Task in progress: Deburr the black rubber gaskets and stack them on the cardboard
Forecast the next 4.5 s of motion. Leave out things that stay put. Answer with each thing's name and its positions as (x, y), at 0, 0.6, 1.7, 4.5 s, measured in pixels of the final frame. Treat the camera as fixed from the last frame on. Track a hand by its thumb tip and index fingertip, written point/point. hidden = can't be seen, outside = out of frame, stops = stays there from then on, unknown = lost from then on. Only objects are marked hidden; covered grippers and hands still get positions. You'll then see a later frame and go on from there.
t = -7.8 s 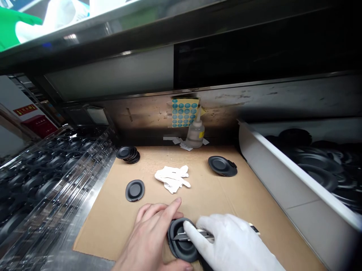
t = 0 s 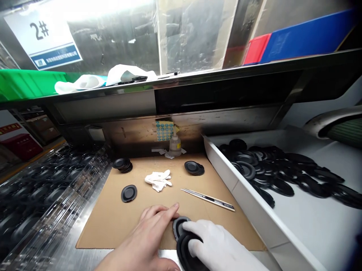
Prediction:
stack of black rubber gaskets: (188, 244) (188, 230) (204, 243) (171, 213)
crumpled white cloth: (158, 180) (158, 180) (202, 219) (192, 208)
left hand: outside/(179, 206) outside/(178, 203) (208, 198)/(203, 193) (176, 229)/(176, 191)
right hand: (192, 265)/(183, 244) (193, 237)/(186, 229) (208, 194)/(213, 204) (196, 204)/(195, 205)

